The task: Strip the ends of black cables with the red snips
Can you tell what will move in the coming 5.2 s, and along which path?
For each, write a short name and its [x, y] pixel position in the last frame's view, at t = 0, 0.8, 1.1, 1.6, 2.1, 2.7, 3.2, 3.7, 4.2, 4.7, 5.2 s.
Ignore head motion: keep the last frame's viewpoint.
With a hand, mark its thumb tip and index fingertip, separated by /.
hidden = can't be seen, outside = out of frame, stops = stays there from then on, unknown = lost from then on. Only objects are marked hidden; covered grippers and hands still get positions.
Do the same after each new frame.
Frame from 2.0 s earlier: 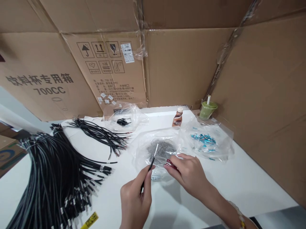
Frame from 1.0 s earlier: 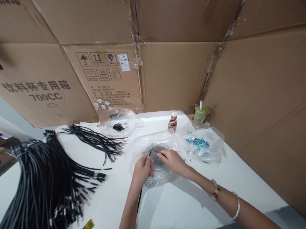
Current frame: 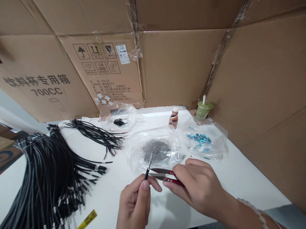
black cable: [147, 175] [147, 160] [147, 156] [147, 149] [148, 149] [147, 150] [149, 150] [150, 151] [141, 188] [143, 206] [143, 207]
red snips: [167, 176] [162, 160] [160, 156] [160, 148] [159, 148] [159, 148] [162, 147] [161, 149] [167, 145] [163, 148] [152, 178]
left hand: [149, 176]/[156, 196] [149, 163]/[152, 177] [148, 159]/[151, 172] [150, 150]/[151, 157] [150, 153]/[150, 157] [147, 154]/[147, 157] [147, 155]/[148, 153] [147, 156]/[148, 152] [139, 153]/[152, 157] [129, 184]/[144, 193] [131, 179]/[143, 190]
right hand: [167, 179]/[176, 183] [160, 162]/[167, 165] [157, 157]/[164, 163] [158, 148]/[164, 154] [156, 149]/[163, 155] [155, 148]/[163, 157] [159, 147]/[164, 153] [158, 150]/[165, 158] [162, 146]/[170, 154] [161, 151]/[167, 154] [148, 182]/[164, 179]

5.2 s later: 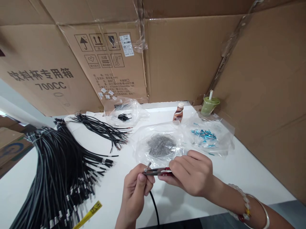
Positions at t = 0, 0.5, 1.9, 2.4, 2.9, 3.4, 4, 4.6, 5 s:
black cable: [153, 198] [152, 197] [157, 181] [155, 200] [157, 205] [143, 209] [149, 207] [159, 207] [158, 184]
red snips: [162, 172] [161, 169] [164, 140] [171, 138] [175, 150] [166, 188] [169, 192] [166, 171] [170, 146]
left hand: [141, 173]/[152, 183] [140, 172]/[149, 186] [155, 142]/[159, 149] [148, 157]/[154, 154] [146, 171]/[150, 165] [150, 184]/[147, 191] [157, 188]/[154, 198] [151, 173]/[157, 178] [156, 147]/[161, 156]
right hand: [159, 176]/[173, 173] [160, 172]/[175, 172] [163, 141]/[168, 143] [171, 138]/[176, 140] [166, 152]/[179, 160] [168, 203]/[187, 196] [171, 211]/[195, 196] [169, 181]/[189, 167] [164, 141]/[178, 149]

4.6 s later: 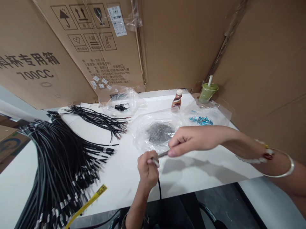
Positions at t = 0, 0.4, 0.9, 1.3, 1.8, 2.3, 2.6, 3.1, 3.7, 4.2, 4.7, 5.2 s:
black cable: [159, 185] [158, 167] [158, 164] [154, 172] [152, 177] [151, 177] [150, 175] [154, 170] [154, 171] [151, 171] [147, 136] [147, 135]
red snips: [166, 153] [168, 132] [165, 124] [171, 127] [169, 127] [169, 129] [172, 128] [162, 119] [159, 122] [160, 122] [163, 126] [158, 135]
left hand: [151, 157]/[157, 161] [155, 134]/[159, 143] [154, 131]/[158, 139] [143, 147]/[149, 158] [146, 156]/[153, 165] [148, 157]/[155, 166] [147, 136]/[151, 147] [149, 132]/[151, 142] [150, 135]/[147, 147] [153, 136]/[153, 141] [148, 137]/[151, 147] [148, 137]/[152, 147]
right hand: [169, 161]/[188, 149] [163, 127]/[176, 134] [161, 123]/[170, 131] [166, 128]/[173, 130] [165, 127]/[173, 127] [164, 130]/[172, 132] [166, 129]/[173, 134] [157, 119]/[157, 128] [148, 126]/[150, 128] [151, 127]/[153, 130] [154, 131]/[155, 130] [157, 137]/[161, 145]

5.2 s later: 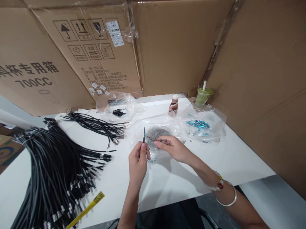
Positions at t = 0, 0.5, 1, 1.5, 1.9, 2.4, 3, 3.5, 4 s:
black cable: [144, 141] [145, 141] [145, 139] [144, 168] [145, 167] [148, 168] [148, 169] [147, 170] [142, 177]
red snips: [155, 141] [155, 140] [157, 139] [159, 134] [158, 134] [158, 135] [160, 127] [155, 127] [159, 131]
left hand: [145, 143]/[149, 152] [146, 142]/[149, 152] [146, 139]/[150, 148] [148, 135]/[151, 142] [148, 136]/[151, 141] [149, 136]/[152, 142] [148, 137]/[151, 143] [148, 138]/[151, 147] [142, 140]/[146, 149]
right hand: [154, 142]/[159, 150] [153, 142]/[158, 151] [153, 139]/[158, 147] [154, 133]/[159, 140] [154, 134]/[160, 140] [155, 137]/[159, 142] [153, 130]/[159, 134] [148, 129]/[150, 132] [152, 136]/[153, 133]

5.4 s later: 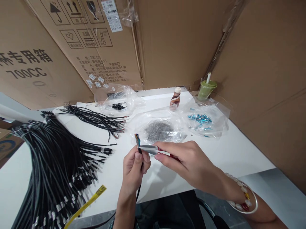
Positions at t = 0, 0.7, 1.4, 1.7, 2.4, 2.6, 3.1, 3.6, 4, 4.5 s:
black cable: [142, 167] [138, 150] [142, 148] [145, 153] [139, 151] [143, 181] [124, 170] [126, 161] [127, 157] [117, 148]
red snips: [157, 151] [153, 151] [155, 132] [154, 128] [155, 135] [151, 133] [157, 128] [184, 134] [205, 142] [210, 111]
blue foil wrap piece: [138, 142] [135, 141] [140, 139] [145, 133] [143, 140] [143, 136] [172, 138] [189, 139] [198, 139] hidden
left hand: [137, 154]/[147, 163] [137, 152]/[144, 162] [140, 149]/[149, 159] [144, 152]/[148, 168] [140, 153]/[143, 156] [139, 156]/[148, 172] [125, 166]/[125, 191] [123, 155]/[123, 180] [126, 152]/[124, 175] [122, 151]/[127, 155]
right hand: [156, 158]/[153, 158] [153, 159]/[151, 153] [142, 145]/[146, 140] [142, 141]/[144, 140] [146, 147]/[153, 148] [141, 147]/[150, 146] [153, 134]/[157, 136] [178, 137]/[181, 139] [198, 142]/[200, 144] [209, 112]/[212, 113]

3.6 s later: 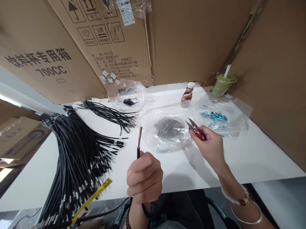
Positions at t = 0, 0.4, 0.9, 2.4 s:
black cable: [138, 153] [139, 150] [131, 140] hidden
red snips: [197, 130] [220, 140] [226, 107] [228, 107]
blue foil wrap piece: [202, 135] [212, 137] hidden hidden
left hand: [135, 148]/[135, 170] [138, 144]/[136, 166] [136, 143]/[139, 147] unknown
right hand: [191, 133]/[194, 136] [212, 140]/[213, 142] [225, 108]/[228, 110] [221, 107]/[221, 108]

